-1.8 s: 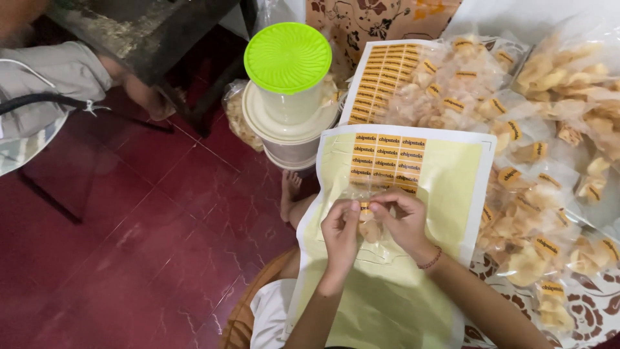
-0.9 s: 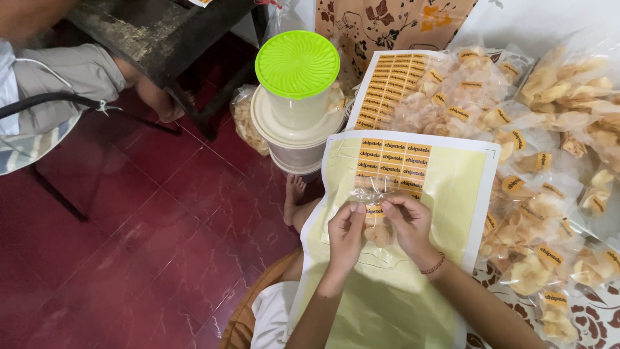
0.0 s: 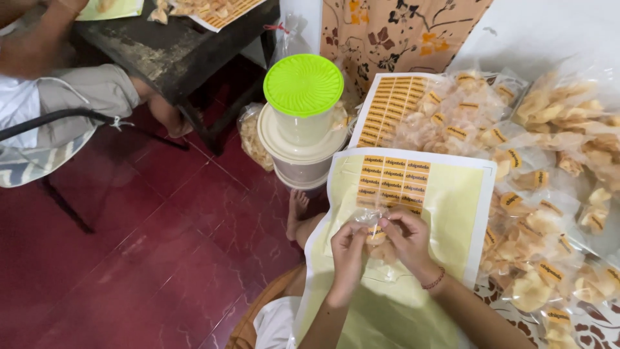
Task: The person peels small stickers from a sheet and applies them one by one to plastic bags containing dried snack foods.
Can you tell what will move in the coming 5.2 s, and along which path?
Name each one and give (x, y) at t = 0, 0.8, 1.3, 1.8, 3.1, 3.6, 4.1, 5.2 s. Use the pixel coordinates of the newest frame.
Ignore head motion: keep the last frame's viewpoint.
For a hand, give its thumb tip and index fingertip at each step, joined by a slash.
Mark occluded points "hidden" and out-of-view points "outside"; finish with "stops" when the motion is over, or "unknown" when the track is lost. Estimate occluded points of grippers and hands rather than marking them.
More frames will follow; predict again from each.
small clear bag of chips: (379, 243) (379, 239) (383, 239) (480, 191) hidden hidden hidden hidden
yellow backing sheet with orange stickers: (397, 254) (397, 254) (397, 254) (400, 260) (408, 248) (411, 248) stops
left hand: (364, 226)/(366, 234) (364, 220)/(367, 219) (369, 223)/(373, 221) (394, 237)/(394, 218) (388, 236)/(398, 229) stops
right hand: (380, 219)/(380, 224) (376, 217)/(378, 214) (391, 216)/(384, 215) (508, 183)/(504, 190) (569, 175)/(575, 168) (580, 197)/(564, 226) (599, 184)/(586, 200) (609, 197)/(616, 195)

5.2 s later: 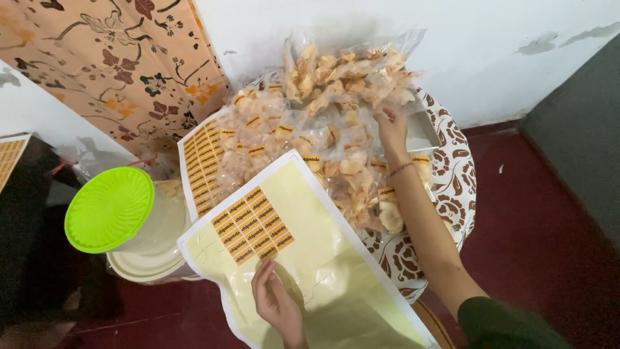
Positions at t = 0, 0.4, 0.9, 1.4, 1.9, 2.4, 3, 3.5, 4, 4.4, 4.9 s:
small clear bag of chips: hidden (368, 111) (320, 133) (318, 202) (275, 259) (251, 274) (219, 308) (228, 304) (225, 311) (224, 319) (225, 320)
yellow backing sheet with orange stickers: (297, 264) (299, 264) (299, 264) (291, 276) (292, 276) (292, 276) (301, 277) (302, 278) (303, 283) stops
left hand: (273, 275)/(273, 264) (272, 274)/(273, 263) (270, 276)/(272, 265) (269, 282)/(270, 267) (285, 275)/(261, 263) (247, 289)/(248, 286) (243, 287)/(227, 319) (253, 281)/(230, 318) (252, 296)/(237, 310) (248, 300)/(235, 309) (250, 302)/(228, 296)
right hand: (377, 114)/(382, 107) (383, 95)/(384, 88) (361, 118)/(361, 107) (318, 160)/(310, 157) (272, 233)/(251, 236) (267, 232)/(246, 214) (267, 256)/(247, 241) (267, 273)/(243, 257) (263, 294)/(248, 275) stops

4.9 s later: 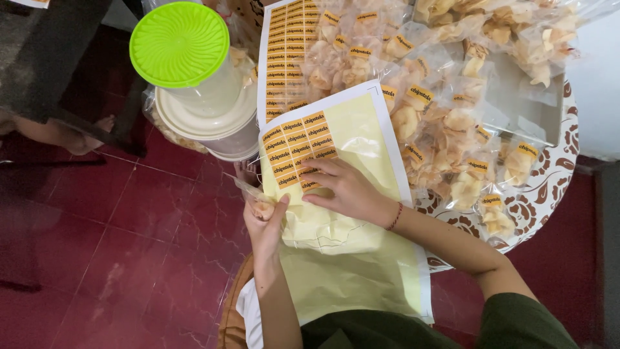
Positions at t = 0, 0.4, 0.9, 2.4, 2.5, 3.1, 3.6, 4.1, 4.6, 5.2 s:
left hand: (287, 200)/(268, 184) (292, 199)/(271, 183) (294, 202)/(279, 195) (294, 203)/(279, 189) (296, 202)/(280, 191) (298, 201)/(282, 195) (292, 204)/(280, 194) (293, 203)/(280, 191) (291, 202)/(282, 195) (288, 198)/(275, 200)
right hand: (306, 198)/(302, 177) (307, 187)/(298, 179) (307, 186)/(301, 181) (310, 185)/(301, 182) (310, 186)/(301, 180) (307, 183)/(299, 182) (307, 182)/(303, 183) (309, 187)/(293, 180) (308, 189)/(293, 179) (311, 177)/(300, 176)

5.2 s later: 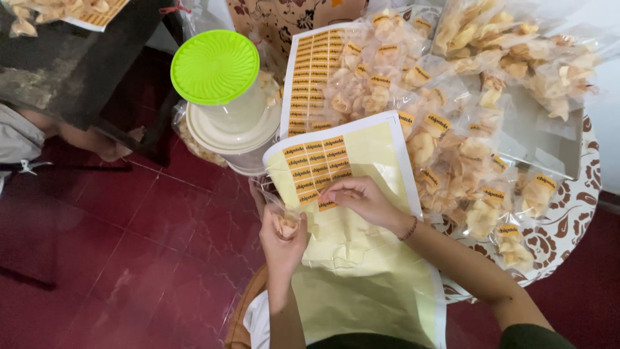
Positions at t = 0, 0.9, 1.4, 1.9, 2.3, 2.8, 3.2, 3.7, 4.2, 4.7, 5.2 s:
orange chipstela sticker: hidden hidden hidden hidden hidden (308, 194) (314, 201) (320, 208) (323, 209) (309, 198) (307, 202)
left hand: (305, 216)/(293, 217) (306, 216)/(291, 217) (305, 215)/(291, 215) (302, 222)/(287, 216) (290, 214)/(277, 218) (288, 211)/(280, 215) (287, 214)/(275, 217) (287, 215)/(279, 216) (288, 211)/(273, 216) (285, 211)/(274, 215) (297, 208)/(286, 212)
right hand: (328, 197)/(318, 195) (327, 204)/(315, 196) (328, 199)/(314, 183) (326, 202)/(312, 193) (325, 203)/(312, 194) (325, 201)/(313, 193) (326, 200)/(318, 197) (329, 201)/(324, 200) (334, 203)/(326, 201) (328, 207)/(314, 201) (327, 209)/(314, 203)

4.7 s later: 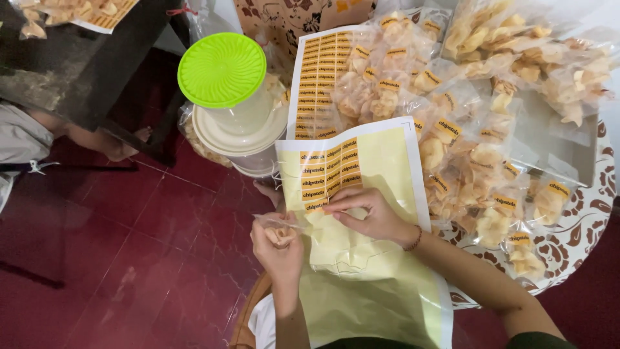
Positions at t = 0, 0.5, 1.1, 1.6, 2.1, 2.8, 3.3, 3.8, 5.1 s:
small clear bag of chips: (280, 231) (285, 232) (283, 229) (282, 229) (280, 229) (256, 239) (261, 237) (262, 238) (277, 227)
orange chipstela sticker: (317, 207) (315, 210) (315, 211) (311, 206) (306, 203) (285, 209) (290, 210) (292, 211) (307, 209)
left hand: (292, 218)/(281, 222) (305, 216)/(293, 220) (309, 215)/(293, 217) (304, 211)/(291, 216) (299, 208)/(286, 217) (278, 216)/(264, 229) (285, 215)/(270, 226) (285, 215)/(271, 226) (299, 213)/(286, 221)
right hand: (336, 216)/(323, 210) (335, 218)/(322, 211) (335, 216)/(321, 211) (337, 209)/(322, 198) (333, 210)/(318, 194) (336, 206)/(321, 189) (330, 214)/(318, 201) stops

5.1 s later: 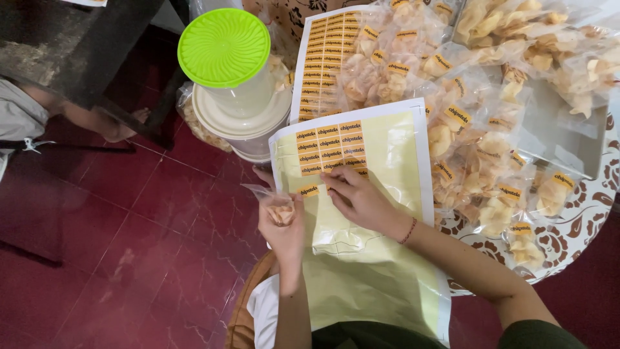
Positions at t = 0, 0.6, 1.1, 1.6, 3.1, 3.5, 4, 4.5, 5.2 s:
small clear bag of chips: (278, 208) (284, 210) (293, 210) (298, 205) (330, 202) (330, 206) (330, 200) (329, 198) (330, 205)
orange chipstela sticker: (309, 191) (316, 191) (325, 191) (337, 176) (331, 198) (335, 193) (340, 187) (340, 190) (334, 201)
left hand: (300, 194)/(288, 202) (305, 193)/(293, 204) (316, 196)/(303, 200) (326, 203)/(300, 199) (328, 201)/(334, 187) (316, 201)/(329, 188) (340, 205)/(332, 185) (337, 200)/(322, 191) (352, 207)/(339, 194)
right hand: (331, 192)/(324, 183) (331, 190)/(326, 190) (332, 191)/(333, 191) (345, 177)/(347, 179) (341, 195)/(344, 198) (345, 191)/(348, 194) (350, 185)/(351, 187) (351, 188)/(351, 190) (342, 203)/(345, 200)

